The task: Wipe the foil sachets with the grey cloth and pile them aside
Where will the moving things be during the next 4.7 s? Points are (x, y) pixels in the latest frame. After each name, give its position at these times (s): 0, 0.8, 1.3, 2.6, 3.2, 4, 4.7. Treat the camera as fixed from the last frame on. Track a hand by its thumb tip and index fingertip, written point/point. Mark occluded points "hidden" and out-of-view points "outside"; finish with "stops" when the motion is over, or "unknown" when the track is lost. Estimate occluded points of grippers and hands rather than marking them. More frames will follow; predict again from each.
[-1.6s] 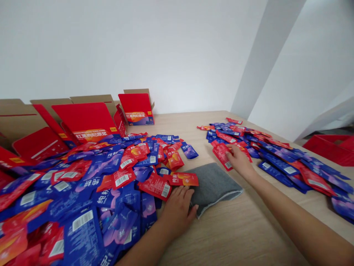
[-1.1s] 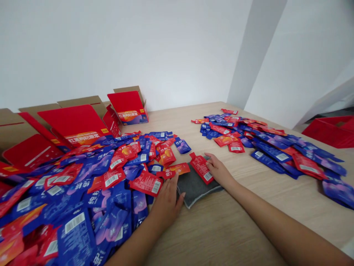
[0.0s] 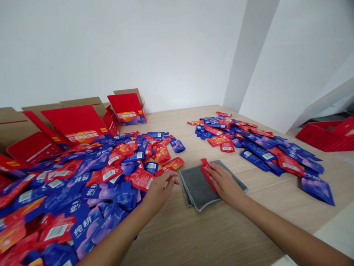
grey cloth: (199, 188) (203, 189) (200, 189) (202, 189) (187, 191) (189, 191) (191, 191)
red foil sachet: (209, 174) (208, 176) (202, 178) (181, 184) (187, 177) (195, 173) (184, 170)
left hand: (174, 178)/(179, 177) (99, 251)/(114, 224) (119, 249)/(124, 219) (188, 212)/(182, 199) (190, 210)/(181, 192) (188, 214)/(181, 196) (188, 215)/(182, 199)
right hand: (211, 177)/(203, 168) (210, 178)/(203, 169) (200, 190)/(195, 176) (189, 202)/(177, 190) (195, 181)/(184, 171) (201, 175)/(192, 165) (185, 185)/(179, 175)

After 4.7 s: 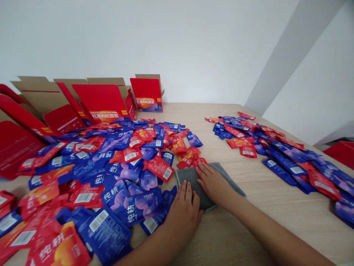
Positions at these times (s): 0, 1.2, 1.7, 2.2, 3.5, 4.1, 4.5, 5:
red foil sachet: (201, 166) (189, 145) stops
red foil sachet: (237, 143) (237, 143) (233, 142) (216, 153) (199, 164) (189, 172) (206, 169) (194, 177)
red and orange foil sachet: (189, 155) (180, 143) (179, 144) (179, 144) hidden hidden hidden hidden
left hand: (201, 210)/(196, 193) (200, 209)/(200, 193) (200, 210)/(200, 193) (193, 206)/(200, 191) (192, 204)/(189, 183) (196, 204)/(190, 183) (193, 204)/(189, 184) (197, 205)/(189, 184)
right hand: (200, 181)/(194, 169) (194, 157)/(185, 151) (234, 147)/(236, 139) (221, 156)/(213, 154) (204, 166)/(199, 154) (194, 177)/(188, 167) (210, 181)/(200, 169) (201, 181)/(188, 168)

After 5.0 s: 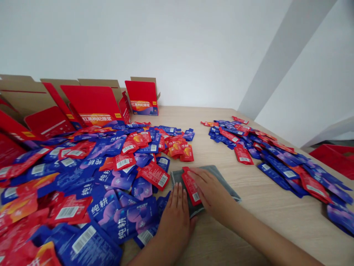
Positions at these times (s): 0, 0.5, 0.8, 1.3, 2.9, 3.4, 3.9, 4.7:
grey cloth: (204, 188) (194, 191) (195, 192) (200, 191) (196, 192) (196, 192) (197, 192) (204, 189)
red foil sachet: (191, 185) (206, 176) (198, 183) (189, 170) (179, 146) hidden hidden hidden
red foil sachet: (243, 154) (243, 154) (243, 154) (243, 154) (243, 154) (243, 154) (243, 154) (229, 158)
blue foil sachet: (189, 135) (189, 135) (189, 135) (189, 135) (189, 135) (185, 125) (181, 125) hidden
right hand: (199, 189)/(186, 174) (213, 187)/(202, 177) (210, 192)/(197, 177) (198, 187)/(190, 179) (185, 152)/(183, 151) (190, 130)/(192, 127) (178, 129)/(174, 131) (231, 159)/(230, 147)

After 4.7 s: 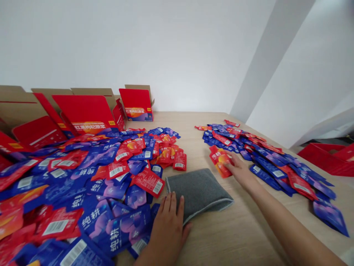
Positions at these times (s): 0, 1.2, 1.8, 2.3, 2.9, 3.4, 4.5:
grey cloth: (198, 194) (199, 193) (190, 193) (198, 192) (190, 195) (191, 194) (198, 193)
red foil sachet: (221, 161) (188, 189) (205, 180) (189, 182) (204, 183) (203, 168) (186, 153)
left hand: (186, 222)/(183, 198) (187, 222)/(187, 204) stops
right hand: (223, 162)/(221, 151) (191, 195)/(185, 183) (211, 187)/(204, 174) (197, 201)/(185, 189) (216, 193)/(211, 173) (203, 181)/(199, 172) (213, 145)/(212, 143)

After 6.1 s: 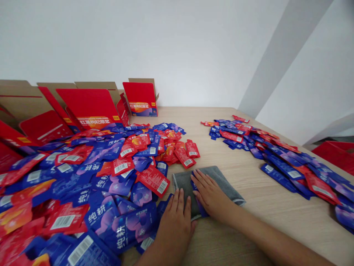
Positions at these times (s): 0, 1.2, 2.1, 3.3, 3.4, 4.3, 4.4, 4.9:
grey cloth: (206, 191) (197, 193) (196, 191) (202, 193) (202, 192) (207, 190) stops
blue foil sachet: (198, 194) (209, 182) (207, 171) (189, 142) (182, 141) (193, 149) stops
red foil sachet: (231, 136) (231, 136) (231, 136) (231, 136) (231, 136) (228, 138) (225, 146) (191, 185)
left hand: (194, 218)/(189, 198) (193, 219)/(190, 198) (192, 218)/(190, 197) (184, 211)/(189, 198) (183, 210)/(190, 199) (190, 217)/(190, 198) stops
right hand: (196, 192)/(189, 178) (215, 187)/(206, 177) (208, 187)/(203, 175) (187, 155)/(185, 147) (183, 154)/(180, 147) (233, 136)/(231, 138) (230, 141)/(227, 140) (201, 198)/(187, 188)

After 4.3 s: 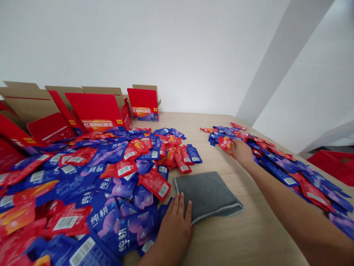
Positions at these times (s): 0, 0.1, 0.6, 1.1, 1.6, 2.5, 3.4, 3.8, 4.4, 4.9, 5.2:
grey cloth: (207, 195) (206, 195) (206, 196) (202, 195) (206, 195) (203, 196) (198, 196) (206, 196) stops
red foil sachet: (226, 145) (223, 152) (191, 189) (214, 176) (198, 186) (206, 187) (210, 186) (205, 153) (196, 151) stops
blue foil sachet: hidden hidden (234, 150) (234, 150) (234, 150) (234, 150) (234, 150) (234, 150) (234, 150) (232, 150) (223, 155)
right hand: (231, 143)/(230, 144) (229, 148)/(226, 147) (201, 203)/(187, 192) (223, 186)/(211, 167) (201, 203)/(193, 191) (207, 204)/(200, 191) (210, 203)/(202, 191) (201, 159)/(201, 151) (217, 149)/(221, 141) (236, 156)/(231, 151) (234, 162)/(229, 157)

